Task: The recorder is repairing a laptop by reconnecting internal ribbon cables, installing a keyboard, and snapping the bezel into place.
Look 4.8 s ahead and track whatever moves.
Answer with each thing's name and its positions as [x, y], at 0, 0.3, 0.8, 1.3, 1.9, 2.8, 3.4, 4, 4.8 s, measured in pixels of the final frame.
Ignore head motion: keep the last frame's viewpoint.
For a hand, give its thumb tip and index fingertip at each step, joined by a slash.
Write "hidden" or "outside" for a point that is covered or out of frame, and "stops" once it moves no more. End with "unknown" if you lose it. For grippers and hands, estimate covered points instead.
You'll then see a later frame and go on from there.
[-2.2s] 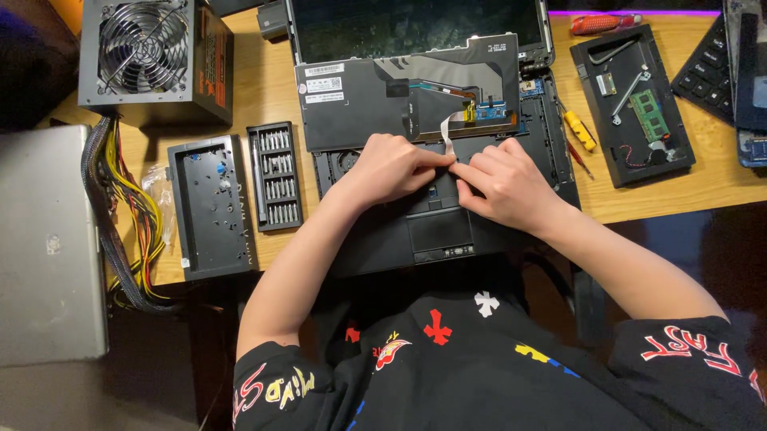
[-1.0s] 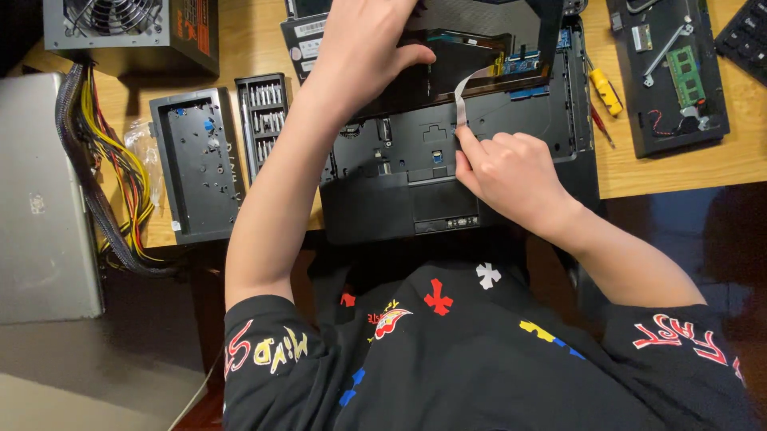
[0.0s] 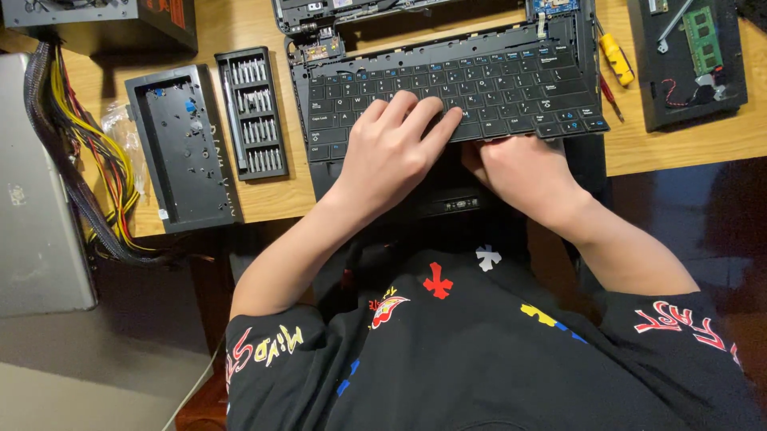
black laptop keyboard: [453, 102] [450, 104] [450, 101] [447, 85] [449, 85] [456, 88] [458, 83] [449, 85] [441, 79]
left hand: [434, 139]/[454, 106] [435, 141]/[452, 110] [445, 156]/[448, 114] [443, 134]/[450, 109] [446, 137]/[446, 122] [455, 162]/[459, 122] [427, 179]/[412, 133] [430, 171]/[424, 128] [408, 129]/[397, 97]
right hand: [472, 156]/[485, 146] [471, 159]/[485, 148] [576, 80]/[572, 53] [545, 77]/[555, 22] [550, 68]/[559, 29] [552, 73]/[569, 36] [559, 73]/[579, 33] [594, 28]/[579, 20] [540, 90]/[556, 51]

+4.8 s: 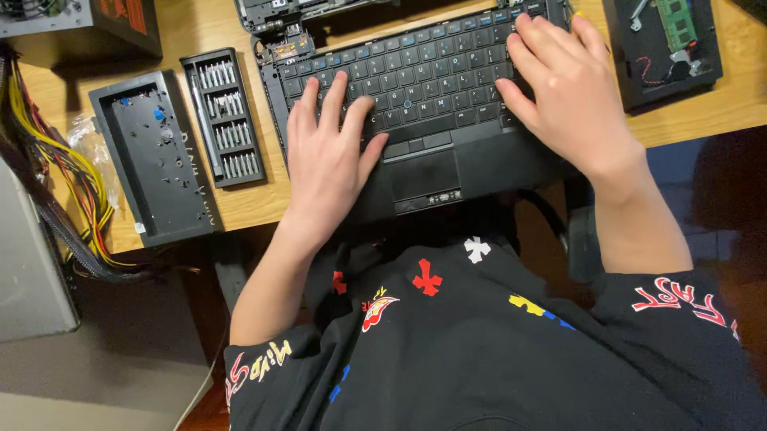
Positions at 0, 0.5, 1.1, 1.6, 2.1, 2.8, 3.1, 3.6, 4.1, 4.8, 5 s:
black laptop keyboard: [413, 81] [418, 81] [430, 87] [431, 83] [424, 83] [440, 81] stops
black screwdriver bit case: [224, 119] [224, 119] [224, 119] [224, 119] [224, 119] [224, 119] [224, 119] [224, 119] [224, 119] [244, 131] [248, 131]
left hand: [381, 135]/[366, 105] [373, 122]/[373, 90] [361, 143]/[370, 105] [396, 131]/[359, 111] [402, 138]/[364, 108] [417, 135]/[430, 96] [287, 124]/[280, 107] [204, 118]/[183, 84] [203, 98]/[191, 80] [212, 95]/[195, 95] [208, 92]/[195, 97]
right hand: [508, 85]/[519, 45] [512, 84]/[523, 48] [524, 88]/[529, 47] [523, 90]/[528, 48] [526, 93]/[531, 48] [610, 77]/[626, 69] [611, 76]/[613, 67] [598, 73]/[598, 68] [597, 72]/[595, 65] [601, 65]/[607, 48] [595, 65]/[609, 48]

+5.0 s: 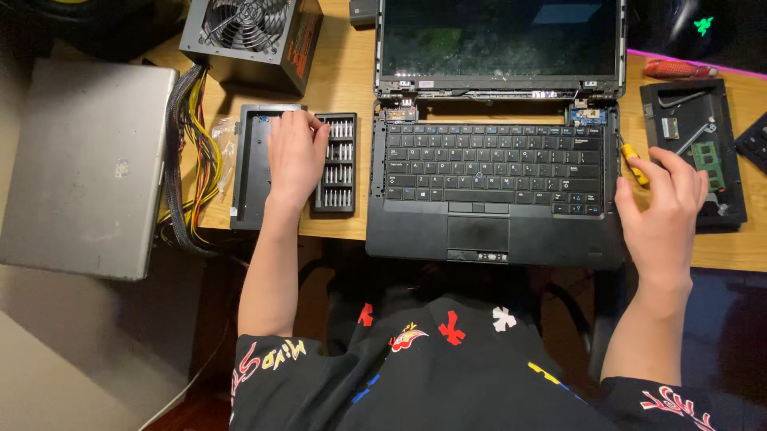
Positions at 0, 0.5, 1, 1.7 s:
silver precision screwdriver: hidden [332, 166] [447, 216] [485, 220]
left hand: [326, 128]/[316, 129] [313, 120]/[314, 118] [409, 194]/[415, 195] [435, 214]/[440, 212]
right hand: [625, 186]/[637, 176] [576, 191]/[584, 172] [461, 251]/[468, 223] [501, 223]/[504, 218]

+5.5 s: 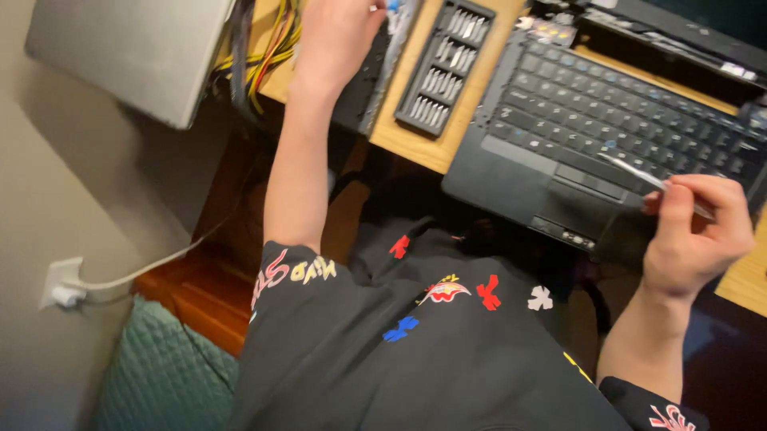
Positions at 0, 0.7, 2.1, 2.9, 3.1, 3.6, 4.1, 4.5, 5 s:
silver precision screwdriver: [650, 180] [627, 193] [610, 198] [603, 202] stops
left hand: [388, 16]/[378, 5] [547, 140]/[550, 137] [565, 183]/[574, 173] [556, 170]/[558, 171] [561, 176]/[561, 171] [561, 177]/[564, 173] stops
right hand: [681, 189]/[680, 186] [656, 197]/[658, 195] [611, 210]/[636, 202] [610, 214]/[630, 206] stops

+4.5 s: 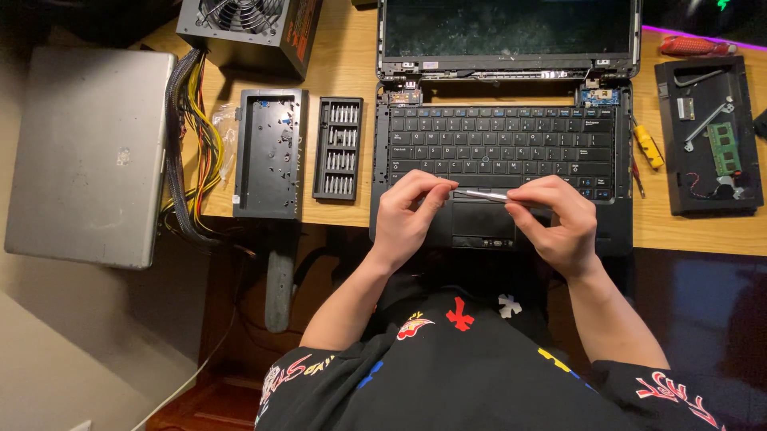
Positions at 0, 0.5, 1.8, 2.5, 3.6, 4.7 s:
silver precision screwdriver: [496, 196] [499, 195] [497, 195] [499, 200] [522, 178] hidden
left hand: [446, 188]/[453, 184] [450, 192]/[457, 187] [450, 192]/[456, 185] [454, 198]/[455, 192] [451, 194]/[457, 175] [437, 174]/[409, 128]
right hand: [507, 204]/[516, 191] [509, 202]/[516, 191] [506, 205]/[515, 193] [508, 207]/[518, 197] [541, 183]/[549, 179] unknown

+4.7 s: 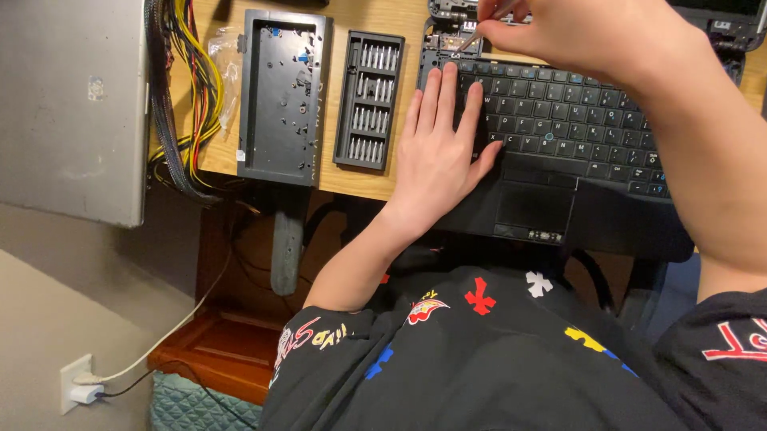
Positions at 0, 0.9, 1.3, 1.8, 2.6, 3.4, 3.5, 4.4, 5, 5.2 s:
silver precision screwdriver: hidden hidden [471, 38] [473, 41] [468, 36] [464, 29] [469, 18] [463, 21] [475, 2] outside
left hand: [495, 145]/[476, 83] [497, 144]/[479, 82] [500, 143]/[485, 83] [503, 143]/[489, 84] [500, 138]/[482, 80] [499, 136]/[477, 76] [500, 137]/[478, 75] [499, 135]/[475, 74] [495, 122]/[464, 63] [493, 118]/[467, 56]

